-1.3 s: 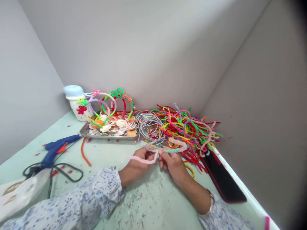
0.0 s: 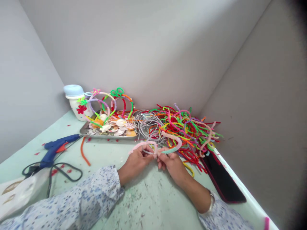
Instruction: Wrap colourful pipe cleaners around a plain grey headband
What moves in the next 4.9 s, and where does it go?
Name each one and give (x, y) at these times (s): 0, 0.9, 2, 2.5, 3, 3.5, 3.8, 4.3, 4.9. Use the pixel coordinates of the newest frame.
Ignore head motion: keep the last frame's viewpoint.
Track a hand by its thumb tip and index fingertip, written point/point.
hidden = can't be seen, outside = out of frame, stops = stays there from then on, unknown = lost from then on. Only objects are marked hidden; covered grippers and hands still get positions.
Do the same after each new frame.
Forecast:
partly wrapped grey headband: (167, 151) (165, 154) (160, 157) (161, 155) (162, 154) (160, 155) (160, 155) (160, 155) (157, 159)
light pink pipe cleaner: (147, 143) (150, 137) (150, 137) (149, 136) (149, 136) (149, 137) (150, 137) (150, 137) (152, 134)
left hand: (157, 156)/(153, 155) (155, 154)/(151, 156) (152, 152)/(151, 157) (152, 154)/(150, 158) (152, 154)/(150, 159) (151, 154)/(151, 159) (152, 155)/(151, 159) (153, 152)/(153, 153) (155, 150)/(154, 151)

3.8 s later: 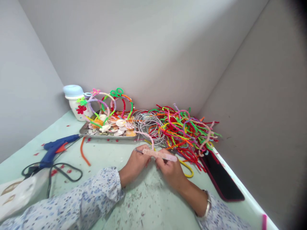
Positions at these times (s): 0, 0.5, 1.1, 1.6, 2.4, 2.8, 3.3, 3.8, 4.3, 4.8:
partly wrapped grey headband: (160, 155) (160, 154) (157, 158) (159, 164) (152, 165) stops
light pink pipe cleaner: (150, 137) (150, 136) (152, 134) (151, 132) (148, 129) (148, 129) (146, 129) (148, 129) (149, 131) (150, 132)
scissors with yellow and red handles: (183, 163) (183, 163) (183, 163) (183, 163) (177, 157) (182, 164) (171, 150) (165, 148) (163, 149) (165, 151)
left hand: (152, 154)/(151, 158) (153, 151)/(153, 153) (155, 150)/(154, 150) (152, 146)/(153, 142) (149, 143)/(150, 141) (149, 143)/(149, 140) (149, 143)/(149, 140) (149, 144)/(149, 139) (150, 146)/(149, 144) (151, 146)/(152, 142)
right hand: (159, 156)/(159, 163) (158, 156)/(158, 162) (155, 158)/(154, 160) (154, 164)/(150, 160) (185, 161)/(175, 149) (186, 168)/(175, 155) (169, 155)/(166, 141) (168, 154)/(162, 141) (167, 153)/(161, 141) (162, 155)/(159, 145)

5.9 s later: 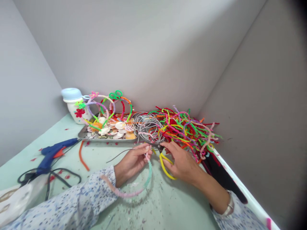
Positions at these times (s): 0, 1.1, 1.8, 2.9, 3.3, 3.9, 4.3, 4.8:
light pink pipe cleaner: (150, 136) (150, 135) (150, 136) (148, 139) (148, 140) stops
scissors with yellow and red handles: (164, 155) (170, 152) (165, 155) (170, 153) (172, 148) (164, 156) (164, 156) (171, 151)
left hand: (150, 149)/(149, 148) (150, 150)/(152, 144) (151, 150)/(151, 145) (150, 147)/(152, 140) (150, 149)/(153, 142) (151, 150)/(151, 146) (152, 150)/(152, 146) (151, 151)/(154, 144)
right hand: (166, 159)/(161, 145) (165, 155)/(162, 144) (166, 158)/(160, 146) (165, 153)/(164, 157) (168, 150)/(167, 138) (164, 159)/(161, 146) (166, 159)/(161, 147) (166, 151)/(164, 143)

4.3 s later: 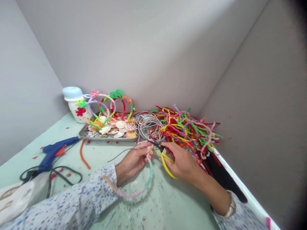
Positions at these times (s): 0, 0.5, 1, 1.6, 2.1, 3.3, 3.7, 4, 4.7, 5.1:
partly wrapped grey headband: (152, 170) (152, 169) (150, 168) (153, 173) (153, 175) (149, 176) stops
light pink pipe cleaner: (149, 141) (150, 140) (149, 140) (152, 142) (154, 144) (152, 147) (153, 147) stops
scissors with yellow and red handles: (165, 155) (172, 150) (175, 160) (173, 162) (173, 166) stops
left hand: (152, 149)/(152, 145) (152, 150)/(154, 143) (150, 147)/(152, 141) (155, 151)/(158, 147) (156, 155)/(160, 150) (159, 154)/(160, 160) stops
right hand: (166, 158)/(161, 146) (166, 150)/(165, 142) (178, 161)/(170, 153) (176, 164)/(169, 155) (164, 151)/(161, 150) (163, 155)/(160, 156) (164, 153)/(162, 155) (164, 153)/(162, 154) (163, 154)/(160, 155) (167, 151)/(165, 151)

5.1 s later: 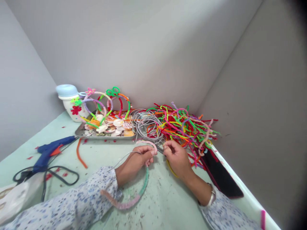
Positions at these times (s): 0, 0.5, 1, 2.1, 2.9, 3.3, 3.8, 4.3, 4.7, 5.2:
partly wrapped grey headband: (147, 172) (148, 173) (147, 174) (148, 173) (147, 173) (148, 173) (150, 173) (152, 169) (155, 169) (161, 165)
light pink pipe cleaner: (151, 143) (151, 144) (151, 145) (151, 144) (151, 144) (151, 144) (148, 141) (147, 139) (150, 137) (152, 133)
left hand: (157, 152)/(157, 156) (157, 151)/(158, 155) (158, 153)/(157, 160) (157, 152)/(157, 156) (157, 151)/(157, 157) (157, 152)/(158, 157) (155, 147)/(155, 148) (151, 143)/(152, 143) (150, 143)/(153, 146) (155, 149)/(156, 148)
right hand: (165, 148)/(163, 149) (160, 151)/(157, 153) (162, 154)/(158, 156) (162, 151)/(160, 152) (162, 152)/(159, 152) (163, 151)/(159, 152) (167, 147)/(168, 154) (157, 154)/(157, 159) (153, 157)/(150, 159) (157, 151)/(156, 157)

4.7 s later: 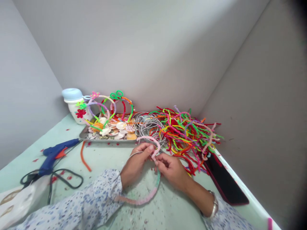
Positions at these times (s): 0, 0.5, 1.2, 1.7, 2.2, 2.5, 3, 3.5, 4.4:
partly wrapped grey headband: (159, 172) (165, 169) (165, 176) (164, 179) (162, 182) (162, 182) (169, 176) (170, 177) (168, 152)
light pink pipe cleaner: (153, 140) (156, 136) (155, 137) (153, 140) (150, 147) (150, 146) (151, 145) (150, 146) (169, 130)
left hand: (154, 146)/(156, 150) (159, 153)/(159, 151) (157, 153)/(156, 156) (155, 154)/(153, 158) (151, 156)/(148, 164) (151, 156)/(148, 163) (154, 153)/(157, 150) (156, 155)/(160, 152) (154, 152)/(154, 156)
right hand: (156, 161)/(154, 163) (160, 155)/(159, 160) (158, 159)/(158, 161) (158, 161)/(157, 161) (157, 162)/(155, 163) (157, 162)/(155, 160) (161, 156)/(159, 156) (159, 158)/(160, 158) (177, 157)/(179, 154)

